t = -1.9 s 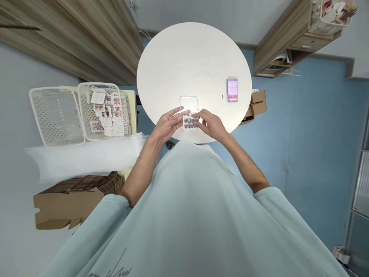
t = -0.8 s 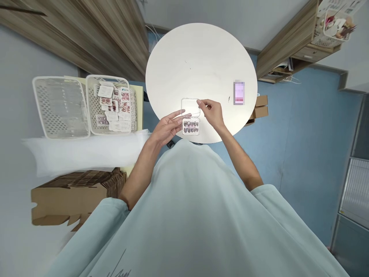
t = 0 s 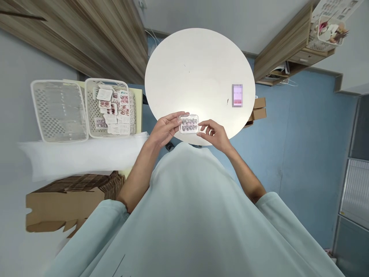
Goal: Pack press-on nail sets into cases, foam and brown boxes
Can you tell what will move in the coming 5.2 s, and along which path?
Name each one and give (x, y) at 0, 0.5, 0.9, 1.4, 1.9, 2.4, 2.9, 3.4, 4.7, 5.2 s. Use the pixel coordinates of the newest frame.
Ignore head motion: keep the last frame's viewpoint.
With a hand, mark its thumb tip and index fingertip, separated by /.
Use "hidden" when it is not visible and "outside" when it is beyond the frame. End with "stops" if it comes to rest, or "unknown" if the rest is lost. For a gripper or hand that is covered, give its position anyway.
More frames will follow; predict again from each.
clear plastic case with purple press-on nails: (189, 124) (189, 125) (184, 125) (171, 123) stops
white foam wrapping sheet: (85, 156) (85, 156) (85, 156) (85, 156) (85, 156) (85, 156) (85, 156) (80, 153) (131, 108) (192, 109)
left hand: (185, 119)/(187, 113) (184, 123)/(181, 112) (179, 131)/(173, 121) (166, 127)/(162, 121) (168, 130)/(168, 127) (163, 132)/(165, 129) (116, 156)/(118, 151) (93, 178)/(95, 172) unknown
right hand: (195, 133)/(198, 126) (193, 132)/(198, 133) (186, 132)/(192, 133) (171, 127)/(178, 130) (176, 127)/(176, 130) (175, 129)/(175, 130) (126, 150)/(128, 147) (116, 155)/(117, 152) (161, 127)/(166, 131) (208, 124)/(210, 127)

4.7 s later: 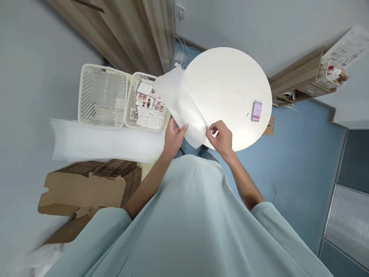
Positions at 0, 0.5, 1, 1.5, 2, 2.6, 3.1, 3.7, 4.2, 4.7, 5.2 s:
clear plastic case with purple press-on nails: (197, 127) (197, 127) (197, 127) (196, 127) (196, 128) (214, 127) stops
white foam wrapping sheet: (183, 106) (225, 116) (227, 117) (214, 121) (215, 120) (216, 122) (211, 120) (209, 118) stops
right hand: (208, 128)/(209, 132) (237, 132)/(237, 135) (238, 125)/(237, 129) (228, 128)/(229, 129) (228, 128)/(230, 128) (230, 129)/(229, 131) (215, 131)/(214, 132) (209, 131)/(209, 133) (214, 127)/(215, 129) (214, 127)/(215, 130) (220, 126)/(217, 124)

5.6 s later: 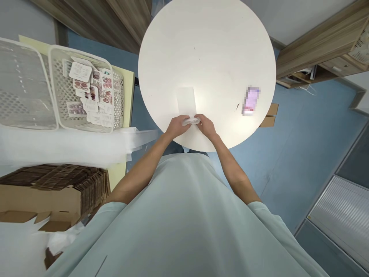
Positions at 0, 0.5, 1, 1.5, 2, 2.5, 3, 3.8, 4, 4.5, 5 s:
clear plastic case with purple press-on nails: (190, 121) (188, 111) (188, 111) (188, 129) (188, 126) (187, 117) (187, 118) (160, 112) stops
white foam wrapping sheet: (187, 107) (187, 103) (186, 103) (188, 124) (188, 121) (187, 117) (187, 118) (160, 112) stops
left hand: (190, 124)/(190, 118) (185, 114)/(179, 111) (185, 112)/(189, 104) (189, 139)/(190, 126) (189, 128)/(185, 124) (183, 122)/(180, 121) (185, 124)/(181, 123) (153, 116)/(153, 111) (150, 123)/(148, 118) (132, 170)/(128, 162) (83, 202)/(80, 197)
right hand: (197, 122)/(193, 118) (193, 112)/(195, 112) (193, 113)/(186, 107) (193, 136)/(188, 127) (191, 128)/(190, 123) (193, 115)/(191, 107) (192, 122)/(195, 115) (163, 116)/(170, 114) (171, 123)/(177, 122) (160, 146)/(163, 142) (125, 178)/(128, 170)

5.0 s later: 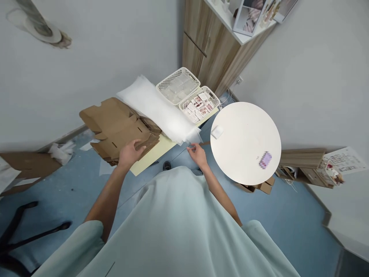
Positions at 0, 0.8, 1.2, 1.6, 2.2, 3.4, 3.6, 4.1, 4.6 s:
brown cardboard mailer box: (115, 129) (112, 126) (117, 128) (102, 120) (208, 122) (236, 148) stops
left hand: (145, 146)/(142, 142) (134, 143)/(138, 139) (136, 144)/(141, 143) (109, 135)/(120, 127) (200, 139)/(211, 139) (219, 155)/(224, 152) (220, 154)/(222, 154) (220, 151)/(225, 142) (224, 149)/(226, 148)
right hand: (188, 148)/(190, 146) (143, 149)/(141, 142) (150, 155)/(146, 149) (147, 142)/(146, 140) (235, 137)/(232, 141) (244, 156)/(247, 153) (239, 152)/(244, 148) (230, 162)/(240, 151) (231, 162)/(239, 152)

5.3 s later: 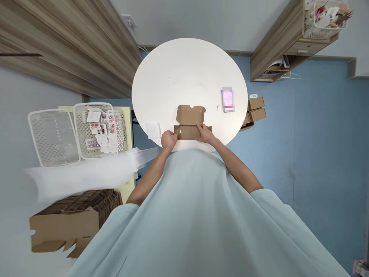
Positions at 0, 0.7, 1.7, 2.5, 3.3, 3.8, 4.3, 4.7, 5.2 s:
clear plastic case with purple press-on nails: (153, 131) (153, 131) (153, 131) (153, 131) (154, 129) (166, 132) (187, 131) stops
white foam wrapping sheet: (153, 131) (153, 131) (153, 131) (153, 131) (154, 129) (166, 132) (187, 131) stops
left hand: (174, 135)/(175, 135) (181, 135)/(180, 134) (180, 138)/(179, 137) (180, 138)/(179, 137) (159, 132)/(150, 130) (164, 134)/(160, 136) (187, 134)/(182, 134) (186, 135)/(186, 134) (184, 133)/(184, 133)
right hand: (197, 139)/(196, 123) (196, 142)/(195, 123) (208, 131)/(208, 133) (202, 131)/(201, 133) (204, 129)/(206, 134) (190, 133)/(192, 134) (190, 131)/(195, 130) (194, 132)/(195, 130) (193, 130)/(194, 130)

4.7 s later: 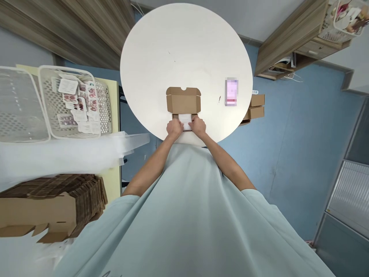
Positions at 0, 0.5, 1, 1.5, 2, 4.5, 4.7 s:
clear plastic case with purple press-on nails: (185, 122) (185, 122) (184, 123) (185, 110) hidden hidden hidden
white foam wrapping sheet: (185, 122) (185, 122) (184, 123) (185, 110) (185, 118) hidden hidden
brown cardboard mailer box: (184, 112) (184, 112) (185, 112) (186, 105) (186, 112) (191, 122) (190, 121)
left hand: (182, 125)/(181, 124) (179, 123)/(179, 123) (176, 106)/(169, 96) (177, 101)/(162, 85) (178, 118)/(171, 104) (178, 121)/(176, 117) (179, 121)/(177, 116)
right hand: (190, 123)/(191, 121) (190, 121)/(191, 121) (195, 103)/(200, 98) (194, 99)/(200, 88) (198, 121)/(199, 108) (203, 120)/(201, 124) (201, 121)/(201, 117)

